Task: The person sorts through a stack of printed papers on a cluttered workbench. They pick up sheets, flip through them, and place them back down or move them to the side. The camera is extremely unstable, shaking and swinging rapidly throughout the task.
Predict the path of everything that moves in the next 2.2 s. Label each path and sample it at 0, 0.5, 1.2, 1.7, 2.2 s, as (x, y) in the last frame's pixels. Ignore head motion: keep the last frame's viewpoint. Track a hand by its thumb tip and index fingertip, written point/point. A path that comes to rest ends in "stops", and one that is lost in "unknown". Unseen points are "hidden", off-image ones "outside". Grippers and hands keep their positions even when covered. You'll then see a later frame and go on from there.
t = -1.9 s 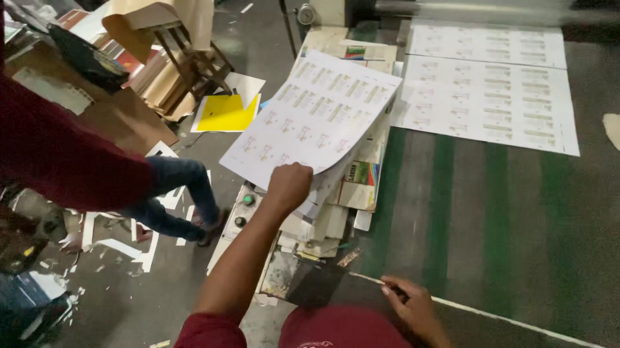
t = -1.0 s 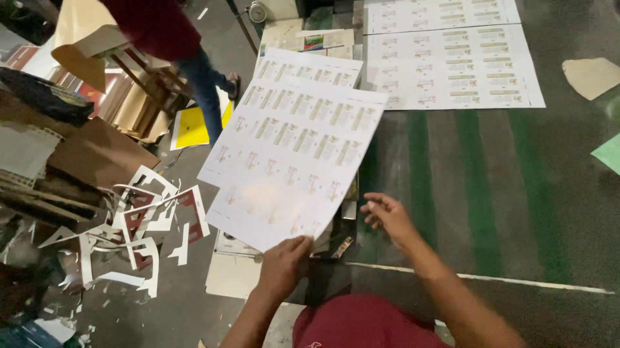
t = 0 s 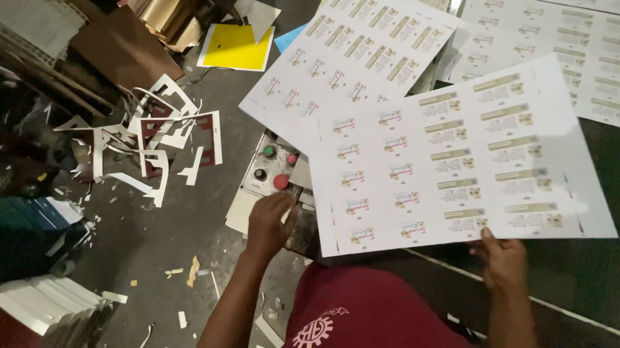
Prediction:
printed white sheet: (450, 159) (538, 198) (532, 167) (519, 167) (527, 157)
black control knob: (260, 174) (260, 174) (261, 183) (257, 181) (253, 187)
left hand: (298, 210)/(295, 199) (250, 176)/(241, 173) (261, 181)/(250, 177) (264, 181)/(250, 177) (268, 183)/(254, 178)
right hand: (485, 231)/(483, 227) (582, 272)/(583, 264) (557, 229)/(553, 225) (557, 234)/(539, 232) (466, 213)/(461, 211)

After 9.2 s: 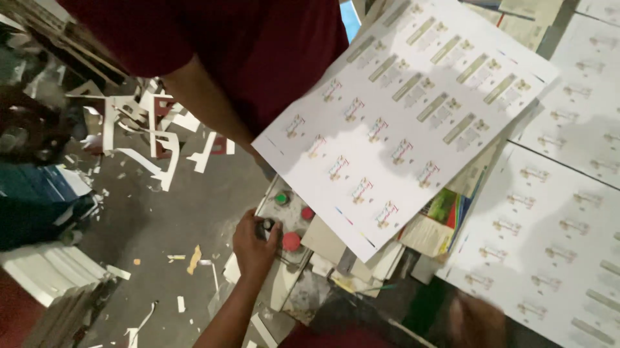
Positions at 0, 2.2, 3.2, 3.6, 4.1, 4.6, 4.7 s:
left hand: (276, 225)/(254, 210) (274, 219)/(260, 217) (275, 214)/(261, 209) (278, 214)/(266, 204) (278, 213)/(264, 207) stops
right hand: (451, 283)/(457, 273) (402, 288)/(406, 283) (416, 313)/(419, 307) (445, 325)/(454, 313) (492, 337)/(506, 331) outside/(459, 345) outside

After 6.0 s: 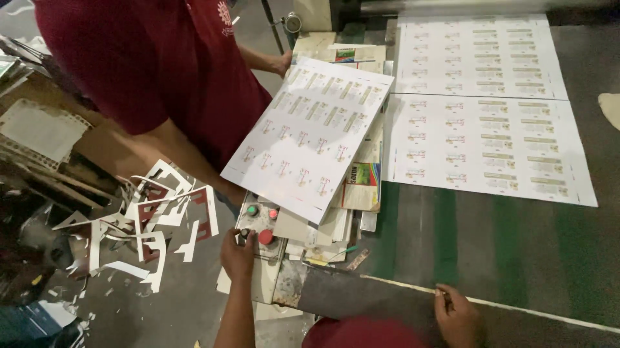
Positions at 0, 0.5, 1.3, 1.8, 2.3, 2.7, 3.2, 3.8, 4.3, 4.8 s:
printed white sheet: (312, 133) (312, 133) (313, 131) (322, 128) (437, 170) (504, 179) (504, 134) (527, 78) stops
printed white sheet: hidden hidden hidden hidden (309, 129) (309, 129) (316, 126) (321, 125) (335, 130) (408, 179)
left hand: (253, 233)/(238, 232) (250, 232)/(238, 231) (338, 192)/(313, 177) (329, 185)/(326, 183) (366, 267)/(368, 248) (325, 210)/(312, 192) (323, 214)/(309, 208) (308, 202)/(308, 204) (324, 218)/(331, 208) (350, 303)/(354, 279)
right hand: (437, 293)/(440, 288) (436, 291)/(437, 287) (433, 279)/(434, 271) (395, 248)/(393, 238) (450, 238)/(445, 232) (503, 245)/(505, 237) (491, 197)/(487, 196) (465, 225)/(458, 219) (405, 219)/(397, 213) (444, 228)/(436, 227)

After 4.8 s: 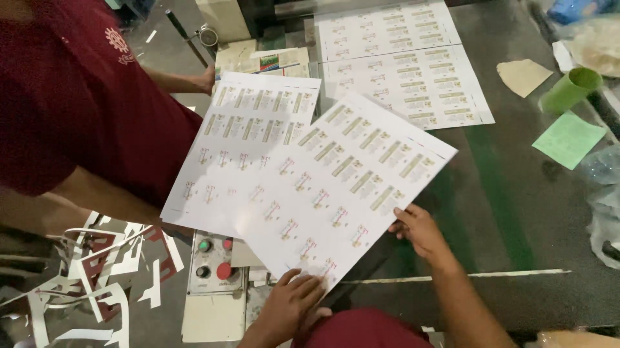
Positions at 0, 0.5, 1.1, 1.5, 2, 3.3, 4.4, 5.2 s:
printed white sheet: (339, 189) (437, 189) (423, 151) (401, 118) stops
printed white sheet: (240, 147) (240, 147) (246, 151) (245, 155) (311, 183) (434, 180) (397, 96) (397, 96)
printed white sheet: hidden hidden hidden hidden (216, 165) (253, 160) (256, 183) (310, 192)
left hand: (322, 310)/(322, 285) (288, 238)/(263, 219) (266, 232)/(264, 238) (259, 245)/(261, 237) (279, 299)/(275, 281) (273, 228)/(272, 222) (269, 267)/(260, 270) (289, 304)/(284, 283)
right hand: (398, 211)/(391, 211) (468, 238)/(466, 235) (449, 190)/(445, 189) (423, 205)/(418, 202) (370, 192)/(365, 194) (464, 223)/(461, 220) (325, 218)/(321, 216) (363, 210)/(361, 209)

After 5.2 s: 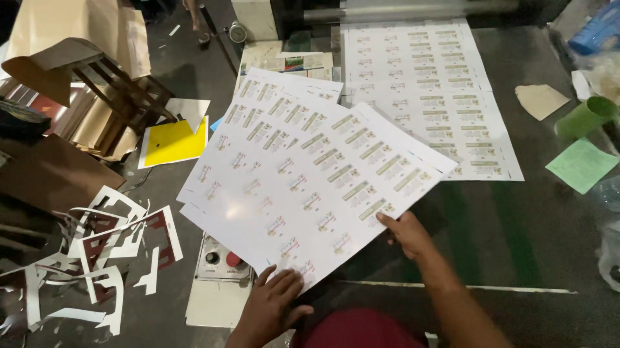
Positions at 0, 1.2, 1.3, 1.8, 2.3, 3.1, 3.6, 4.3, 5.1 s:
printed white sheet: (339, 191) (462, 198) (462, 193) (425, 192) (448, 156) (469, 105) stops
printed white sheet: (247, 155) (247, 155) (247, 155) (247, 155) (247, 155) (282, 177) (351, 196) (457, 209) (433, 151)
printed white sheet: (295, 85) (295, 85) (295, 85) (295, 85) (295, 85) (295, 85) (295, 85) (295, 85) (271, 137)
left hand: (303, 301)/(298, 280) (215, 245)/(208, 244) (215, 246)/(206, 244) (221, 246)/(201, 244) (209, 253)/(188, 251) (307, 235)/(303, 223) (334, 279)/(332, 261) (294, 228)/(269, 211) (272, 223)/(272, 222)
right hand: (379, 216)/(376, 215) (478, 267)/(478, 259) (475, 261)/(475, 254) (477, 251)/(473, 245) (461, 219)/(458, 217) (423, 223)/(416, 221) (397, 223)/(391, 221) (496, 255)/(497, 247) (465, 197)/(461, 196)

